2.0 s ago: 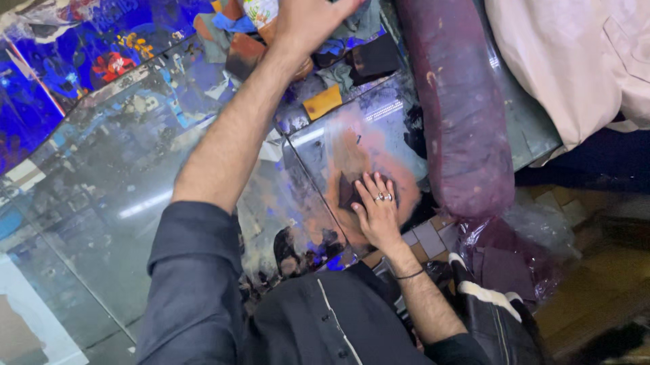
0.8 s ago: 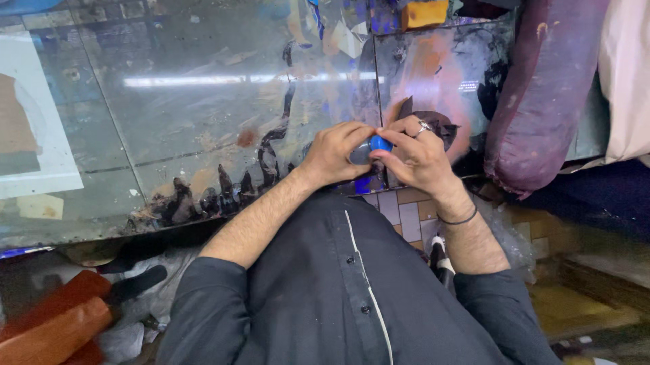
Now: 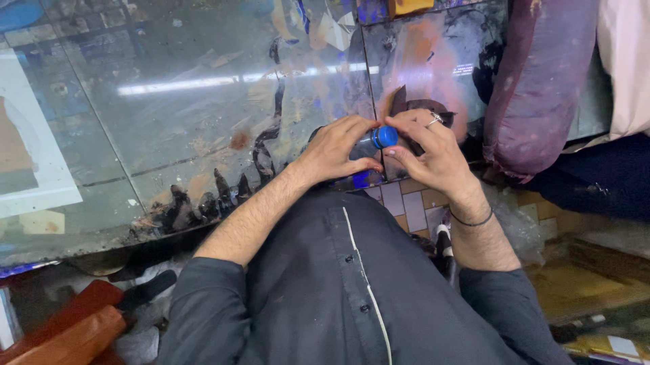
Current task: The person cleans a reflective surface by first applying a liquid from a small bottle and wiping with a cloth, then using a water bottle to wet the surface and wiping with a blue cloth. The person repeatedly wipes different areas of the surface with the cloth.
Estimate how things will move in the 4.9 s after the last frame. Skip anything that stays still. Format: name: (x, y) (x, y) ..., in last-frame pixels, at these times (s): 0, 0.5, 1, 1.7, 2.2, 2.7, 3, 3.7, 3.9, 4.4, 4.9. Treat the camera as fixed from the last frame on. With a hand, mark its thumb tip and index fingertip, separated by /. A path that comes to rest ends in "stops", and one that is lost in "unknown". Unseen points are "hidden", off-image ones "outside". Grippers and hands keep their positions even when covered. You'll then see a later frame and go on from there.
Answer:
clear water bottle with blue cap: (366, 145) (364, 142) (373, 142) (379, 129) (409, 84) (425, 62) (427, 67) (323, 77) (212, 112) (132, 129) (127, 126)
dark wiping cloth: (425, 112) (424, 124) (430, 110) (475, 127) (437, 123) (435, 126) (437, 128) (424, 82) (419, 78) (444, 39) (427, 22)
left hand: (379, 170)/(375, 122) (373, 167)/(386, 119) (380, 168)/(390, 120) (386, 152)/(405, 102) (409, 111)/(435, 63) (414, 83)/(445, 47) (414, 85)/(445, 49) (342, 85)/(321, 29) (231, 107)/(164, 88) (131, 120)/(56, 132) (126, 122)/(52, 135)
right hand: (394, 150)/(397, 116) (428, 139)/(439, 116) (420, 118)/(428, 108) (468, 136)/(468, 122) (418, 142)/(424, 121) (415, 151)/(425, 125) (414, 150)/(426, 125) (395, 104)/(412, 74) (394, 101)/(413, 72) (408, 59)/(437, 30) (402, 40)/(433, 8)

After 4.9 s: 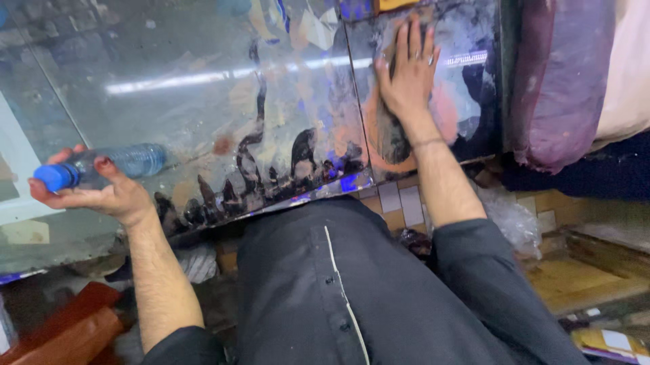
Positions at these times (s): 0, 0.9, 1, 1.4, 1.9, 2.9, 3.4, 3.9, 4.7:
clear water bottle with blue cap: (107, 166) (98, 175) (95, 175) (93, 171) (80, 160) (94, 147) (91, 144) (96, 149) (109, 163)
dark wiping cloth: (408, 41) (403, 30) (420, 23) (385, 30) (375, 26) (436, 57) (403, 43) hidden hidden
left hand: (105, 164)/(31, 183) (102, 171)/(29, 193) (101, 173)/(28, 195) (97, 168)/(23, 187) (87, 162)/(6, 175) (99, 149)/(20, 155) (99, 148)/(21, 154) (100, 152)/(21, 160) (107, 165)/(26, 183)
right hand: (384, 59)/(414, 25) (386, 43)/(392, 17) (398, 36)/(407, 11) (377, 44)/(383, 15) (364, 50)/(369, 21) (410, 67)/(428, 44) (382, 64)/(394, 36) (400, 20)/(407, 21) (438, 39)/(449, 23)

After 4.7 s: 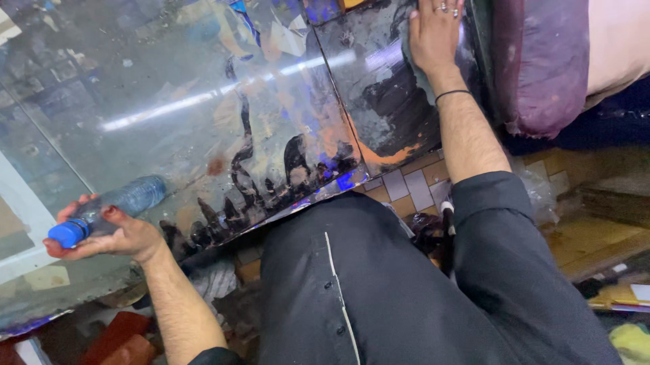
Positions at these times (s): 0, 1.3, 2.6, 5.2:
clear water bottle with blue cap: (112, 207) (90, 223) (85, 234) (89, 209)
dark wiping cloth: hidden (413, 114) hidden (438, 62)
left hand: (109, 210)/(40, 241) (74, 232)/(54, 243) (83, 233)/(39, 274) (57, 220)/(37, 238)
right hand: (412, 14)/outside (387, 128)/(403, 96) unknown

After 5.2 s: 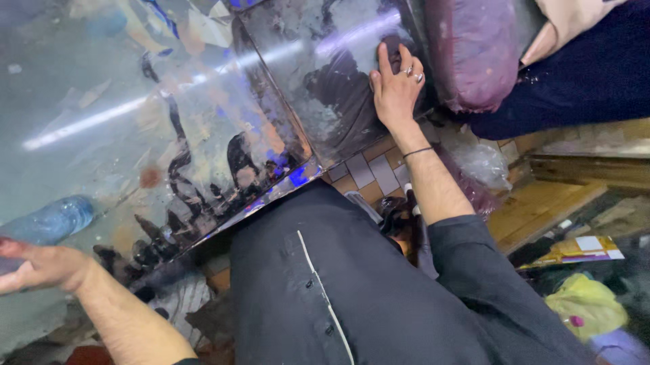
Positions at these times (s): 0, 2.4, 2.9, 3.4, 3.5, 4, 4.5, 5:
clear water bottle with blue cap: (36, 229) outside outside outside outside outside outside outside
dark wiping cloth: (392, 55) (144, 191) (142, 149) (154, 141) (157, 139) (190, 164) (219, 186) (298, 100)
right hand: (371, 78)/(379, 49) (144, 226)/(120, 198) (140, 185)/(127, 150) (187, 84)/(191, 59) (158, 173)/(147, 140) (272, 102)/(279, 83) (206, 220)/(209, 190) (282, 114)/(295, 84)

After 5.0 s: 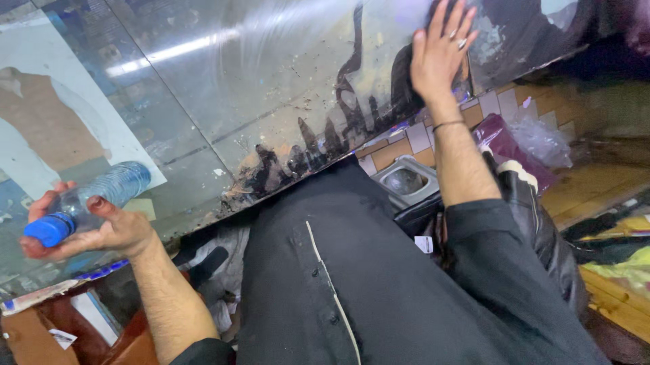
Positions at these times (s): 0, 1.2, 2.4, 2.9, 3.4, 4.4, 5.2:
clear water bottle with blue cap: (91, 200) (72, 251) (70, 296) (78, 309) (97, 322) (103, 299) (103, 275)
dark wiping cloth: (441, 20) (227, 165) outside (185, 48) (36, 130) (36, 103) hidden
left hand: (97, 199)/(19, 233) (103, 250)/(34, 304) (92, 291)/(27, 343) (104, 298)/(44, 354) (116, 307)/(69, 362) (117, 292)/(71, 338) (125, 271)/(61, 309)
right hand: (416, 35)/outside (247, 195)/(218, 181) outside unknown

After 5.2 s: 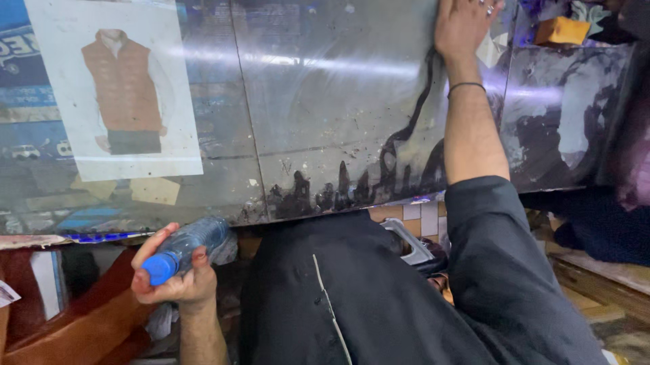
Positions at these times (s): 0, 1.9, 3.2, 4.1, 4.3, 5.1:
clear water bottle with blue cap: (188, 246) (204, 275) (191, 307) (205, 306) (197, 308) (220, 226)
dark wiping cloth: hidden hidden (0, 76) (26, 85) (32, 87) (477, 75)
left hand: (205, 250)/(140, 269) (231, 258)/(176, 296) (206, 293)/(161, 335) (220, 295)/(175, 338) (213, 296)/(167, 342) (251, 221)/(195, 235)

